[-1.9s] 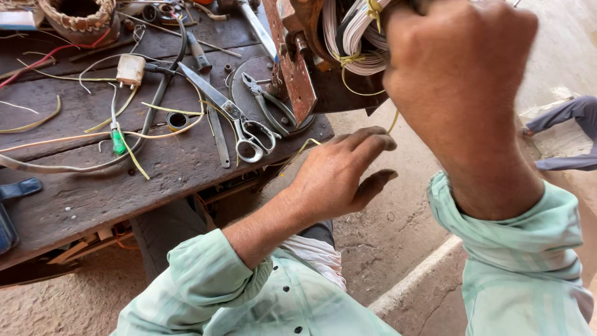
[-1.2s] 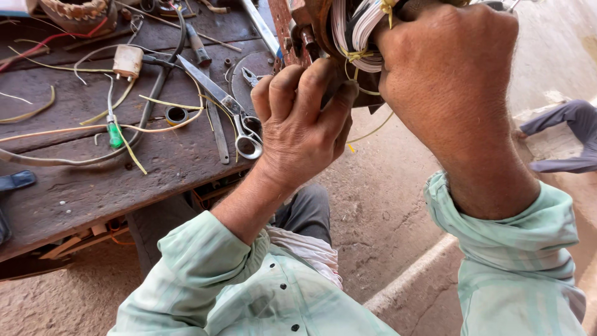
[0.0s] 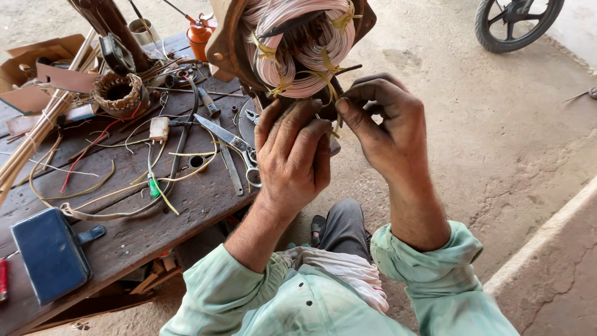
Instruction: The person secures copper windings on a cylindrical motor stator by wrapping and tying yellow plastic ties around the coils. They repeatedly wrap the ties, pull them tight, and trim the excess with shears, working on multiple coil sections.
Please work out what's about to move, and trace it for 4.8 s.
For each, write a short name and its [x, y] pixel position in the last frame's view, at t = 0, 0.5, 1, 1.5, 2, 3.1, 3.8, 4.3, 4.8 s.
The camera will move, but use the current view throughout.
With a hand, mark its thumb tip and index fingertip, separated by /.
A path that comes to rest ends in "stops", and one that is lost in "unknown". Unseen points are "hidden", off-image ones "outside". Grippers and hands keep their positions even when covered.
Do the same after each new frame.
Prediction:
yellow plastic tie strip: [333, 95] [344, 88] [333, 101] [325, 106] [322, 106] [312, 106] [279, 113] [296, 108] [298, 115]
left hand: [326, 132]/[327, 119] [329, 139]/[327, 132] [324, 143]/[326, 131] [297, 141]/[296, 126] [319, 140]/[319, 127] [267, 117]/[265, 108] [269, 134]/[271, 126] [285, 135]/[276, 121] [279, 150]/[280, 142]
right hand: [338, 105]/[342, 97] [351, 100]/[342, 98] [344, 120]/[335, 119] [317, 120]/[318, 104] [314, 102]/[321, 95] [334, 135]/[331, 139] [287, 133]/[266, 121] [296, 130]/[291, 114] [341, 139]/[333, 140]

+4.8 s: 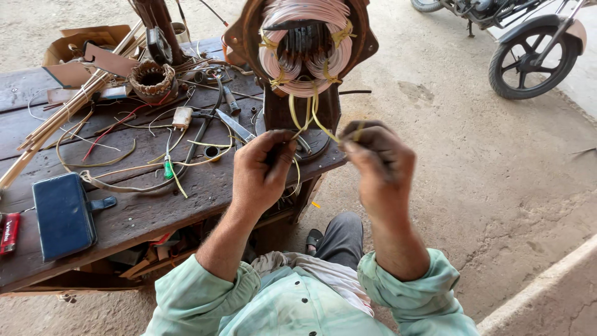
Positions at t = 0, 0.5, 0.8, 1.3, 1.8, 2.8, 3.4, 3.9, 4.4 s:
yellow plastic tie strip: [314, 117] [319, 97] [315, 90] [319, 74] [328, 89] [327, 142] [316, 132] [385, 104] [365, 181]
left hand: [292, 146]/[293, 139] [263, 159]/[268, 151] [266, 169]/[270, 162] [340, 182]/[353, 172] [328, 175]/[332, 160] [321, 152]/[328, 119] [310, 149]/[319, 89] [253, 97]/[255, 59] [293, 169]/[287, 156]
right hand: [350, 142]/[343, 142] [399, 64]/[379, 56] outside [365, 11]/[340, 8] outside [328, 204]/[324, 200] [319, 156]/[315, 145] [429, 121]/[428, 114] [498, 130]/[454, 139]

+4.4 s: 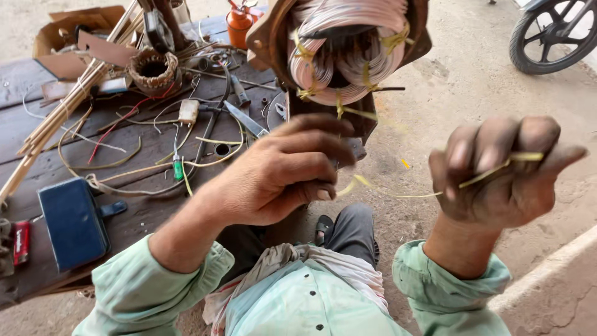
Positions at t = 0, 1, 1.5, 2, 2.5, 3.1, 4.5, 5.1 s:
yellow plastic tie strip: [401, 194] [348, 141] [313, 128] [287, 174] [264, 182] [284, 189] [280, 119] [297, 105]
large steel shears: [250, 124] [250, 124] [250, 124] [250, 124] [283, 148] [299, 165] [415, 166] [408, 140]
left hand: [331, 196]/[323, 180] [327, 166]/[319, 172] [280, 143]/[290, 161] [259, 146]/[263, 151] [211, 146]/[224, 158] [240, 143]/[240, 159] [289, 134]/[266, 99] [296, 121]/[303, 109]
right hand: [573, 144]/[517, 154] [361, 225]/[353, 224] [277, 216]/[275, 213] [329, 176]/[302, 157] [274, 172]/[273, 160] [298, 191]/[308, 179] [489, 222]/[474, 193] [473, 191]/[463, 157]

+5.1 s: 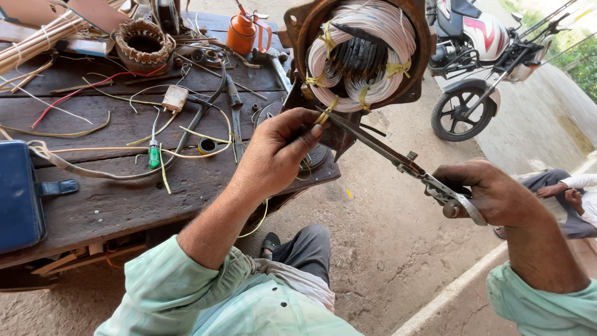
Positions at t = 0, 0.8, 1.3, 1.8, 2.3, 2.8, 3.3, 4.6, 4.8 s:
yellow plastic tie strip: [322, 119] [317, 120] [316, 116] [211, 167] [264, 158] [304, 169] [268, 209] [344, 233] [313, 212]
large steel shears: [410, 166] [400, 169] [394, 166] [322, 207] [262, 158] [250, 129] [254, 150] stops
left hand: [320, 132]/[323, 123] [318, 132]/[321, 129] [315, 125]/[319, 124] [218, 132]/[222, 125] [286, 153]/[273, 107] [303, 172]/[290, 125] [273, 164]/[271, 136] [294, 161]/[293, 127] [322, 213]/[336, 163]
right hand: [441, 217]/[432, 189] [416, 223]/[423, 198] [418, 218]/[414, 203] [333, 239]/[339, 234] [260, 179]/[270, 177] [259, 184]/[262, 180] [275, 202]/[260, 192] [339, 196]/[321, 191] [316, 187]/[303, 191]

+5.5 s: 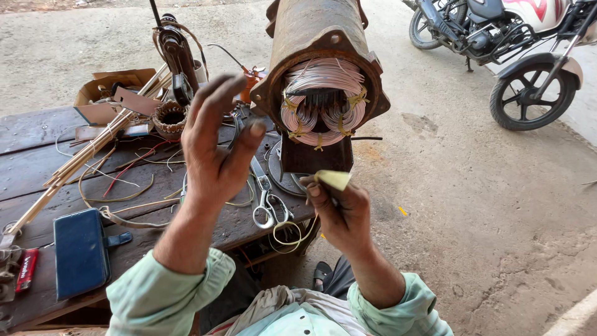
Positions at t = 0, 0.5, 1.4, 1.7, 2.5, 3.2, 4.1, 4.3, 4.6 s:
yellow plastic tie strip: [317, 201] [331, 173] [326, 187] [315, 165] [312, 169] [342, 158] [325, 186] [347, 183] [336, 184]
left hand: [265, 125]/[248, 88] [298, 96]/[283, 70] [321, 101]/[302, 78] [321, 100]/[303, 76] [324, 71]/[356, 65] [343, 174]/[342, 168] [298, 183]/[292, 165] [299, 168]/[289, 152] [308, 167]/[303, 145]
right hand: [310, 186]/[303, 180] [330, 182]/[325, 181] [344, 122]/[339, 133] [341, 107]/[328, 110] [338, 102]/[331, 98] [314, 173]/[325, 137] [338, 212]/[345, 185] [385, 187]/[386, 163] [376, 166]/[381, 156]

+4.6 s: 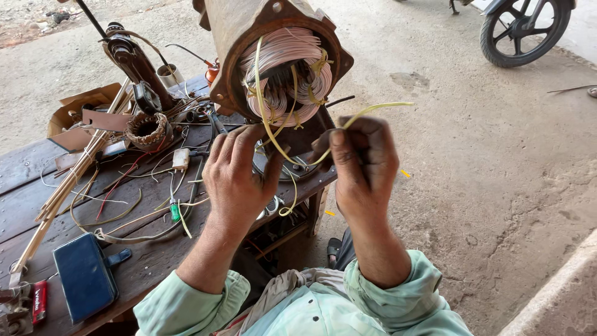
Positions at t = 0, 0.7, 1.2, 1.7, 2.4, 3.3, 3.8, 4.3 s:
yellow plastic tie strip: [298, 162] [266, 124] [274, 116] [276, 113] [272, 116] [296, 118] [295, 121] [288, 119]
left hand: [273, 150]/[259, 129] [260, 159]/[273, 141] [261, 172]/[275, 149] [256, 175]/[271, 146] [251, 118]/[223, 81] [299, 42]/[297, 28] [277, 95]/[273, 82] [268, 82]/[259, 72]
right hand: [334, 135]/[339, 124] [308, 116]/[312, 124] [295, 87]/[294, 98] [294, 97]/[284, 100] [285, 71]/[278, 62] [314, 85]/[284, 88] [301, 110]/[292, 93] [290, 114]/[286, 112]

